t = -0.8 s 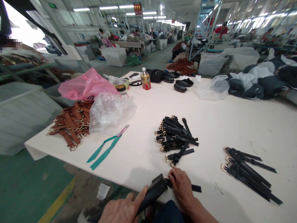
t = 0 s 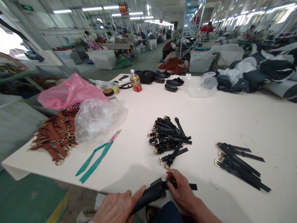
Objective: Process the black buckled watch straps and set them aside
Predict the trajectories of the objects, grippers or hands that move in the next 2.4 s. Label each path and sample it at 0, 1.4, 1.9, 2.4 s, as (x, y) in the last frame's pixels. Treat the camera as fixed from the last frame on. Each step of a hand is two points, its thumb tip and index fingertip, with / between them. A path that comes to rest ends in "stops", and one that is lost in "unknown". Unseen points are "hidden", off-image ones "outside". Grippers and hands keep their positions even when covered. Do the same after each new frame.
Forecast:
left hand: (129, 214)/(144, 188) (131, 209)/(146, 185) (128, 207)/(142, 187) (125, 211)/(139, 187)
right hand: (170, 183)/(167, 177) (171, 187)/(167, 184) (171, 188)/(166, 184) (169, 189)/(165, 185)

